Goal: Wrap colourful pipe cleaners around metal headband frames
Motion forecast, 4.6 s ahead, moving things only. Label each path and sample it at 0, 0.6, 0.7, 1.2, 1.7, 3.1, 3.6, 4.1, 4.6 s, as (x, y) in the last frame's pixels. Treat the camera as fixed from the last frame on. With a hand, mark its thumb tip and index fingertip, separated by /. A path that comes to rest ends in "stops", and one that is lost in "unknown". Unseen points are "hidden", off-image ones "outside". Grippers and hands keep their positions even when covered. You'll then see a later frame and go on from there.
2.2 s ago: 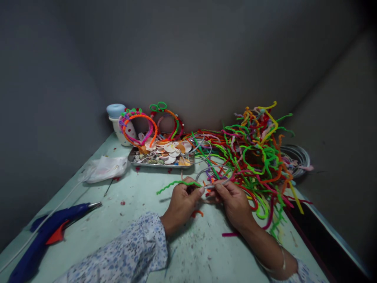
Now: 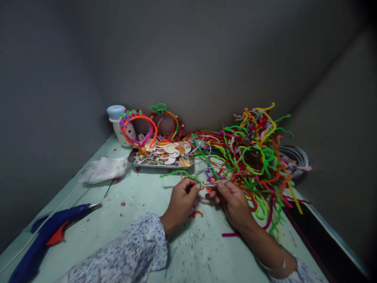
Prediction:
green pipe cleaner: (183, 172) (185, 169) (185, 168) stops

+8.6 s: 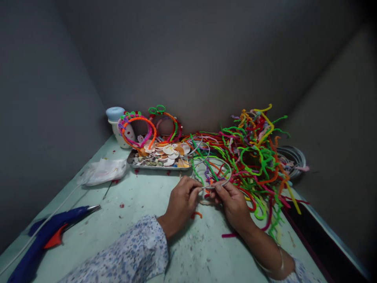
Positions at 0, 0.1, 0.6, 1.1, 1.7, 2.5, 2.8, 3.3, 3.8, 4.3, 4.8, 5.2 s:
silver headband frame: (212, 184) (212, 184) (213, 184) (213, 184) (218, 182) (217, 172) (219, 184) (219, 185) (220, 185) (221, 184) (218, 171) (209, 158)
green pipe cleaner: (195, 168) (195, 168) (195, 168) (195, 168) (198, 169) (207, 192) (210, 197) (210, 197) (209, 199) (208, 197) (207, 192) (199, 186)
left hand: (199, 187)/(204, 189) (200, 187)/(205, 186) (200, 186)/(205, 189) (200, 185)/(204, 190) (200, 182)/(201, 185) (199, 180)/(200, 184) (204, 185)/(204, 189) (205, 185)/(205, 192) (205, 185)/(203, 195) (205, 184)/(204, 191) (201, 179)/(203, 184) (192, 172)/(192, 177)
right hand: (216, 184)/(212, 188) (217, 184)/(213, 187) (217, 185)/(213, 188) (217, 184)/(213, 187) (207, 192)/(204, 182) (214, 190)/(208, 187) (220, 185)/(217, 184) (221, 185)/(217, 186) (221, 186)/(216, 187) (220, 188)/(216, 184) (214, 195)/(207, 190) (207, 193)/(204, 190)

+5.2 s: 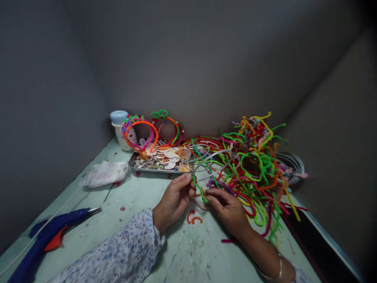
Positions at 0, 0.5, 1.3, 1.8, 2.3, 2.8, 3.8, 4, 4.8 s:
silver headband frame: (210, 163) (206, 164) (217, 178) (223, 181) (217, 185) (218, 186) stops
green pipe cleaner: (200, 191) (210, 198) (210, 209) (216, 209) (209, 206) (206, 216) (189, 175) (189, 181) (195, 170)
left hand: (194, 177)/(193, 181) (194, 181)/(195, 183) (203, 188)/(204, 187) (208, 195)/(208, 189) (202, 191)/(202, 187) (202, 192)/(201, 190) (207, 192)/(199, 195) (208, 191)/(204, 194) (207, 191)/(201, 198)
right hand: (208, 198)/(205, 195) (230, 183)/(226, 177) (217, 193)/(216, 189) (220, 181)/(214, 180) (213, 184)/(208, 183) (212, 186)/(208, 185) (213, 189)/(208, 189) (214, 187)/(209, 187) (211, 190)/(207, 190)

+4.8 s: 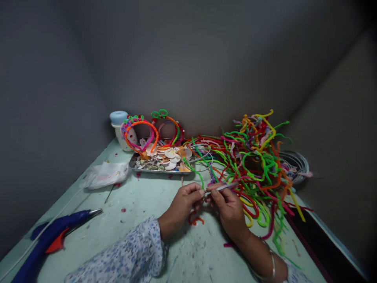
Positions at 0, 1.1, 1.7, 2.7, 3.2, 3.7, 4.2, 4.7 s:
green pipe cleaner: (196, 171) (198, 172) (197, 173) (202, 170) (205, 169) (206, 169) (207, 169) (210, 170)
left hand: (208, 192)/(203, 199) (205, 188)/(204, 191) (204, 192)/(202, 194) (204, 193)/(207, 191) (203, 195)/(208, 194) stops

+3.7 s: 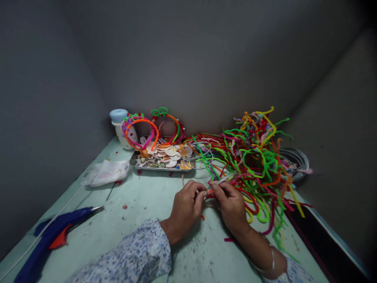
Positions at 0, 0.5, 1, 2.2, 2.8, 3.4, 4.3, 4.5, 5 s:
silver headband frame: (221, 180) (221, 180) (221, 181) (216, 174) (211, 174) (210, 173) (210, 172) (209, 174) (213, 174)
green pipe cleaner: (207, 166) (208, 166) (211, 167) (207, 191) (212, 188) (212, 188) (219, 182) (220, 184) (224, 183)
right hand: (213, 184)/(210, 190) (212, 184)/(211, 191) (211, 184)/(210, 193) (210, 185)/(210, 181) (208, 190)/(210, 185) (208, 191)/(210, 187) (211, 197)/(211, 203) (209, 194)/(207, 193) (209, 191)/(209, 191)

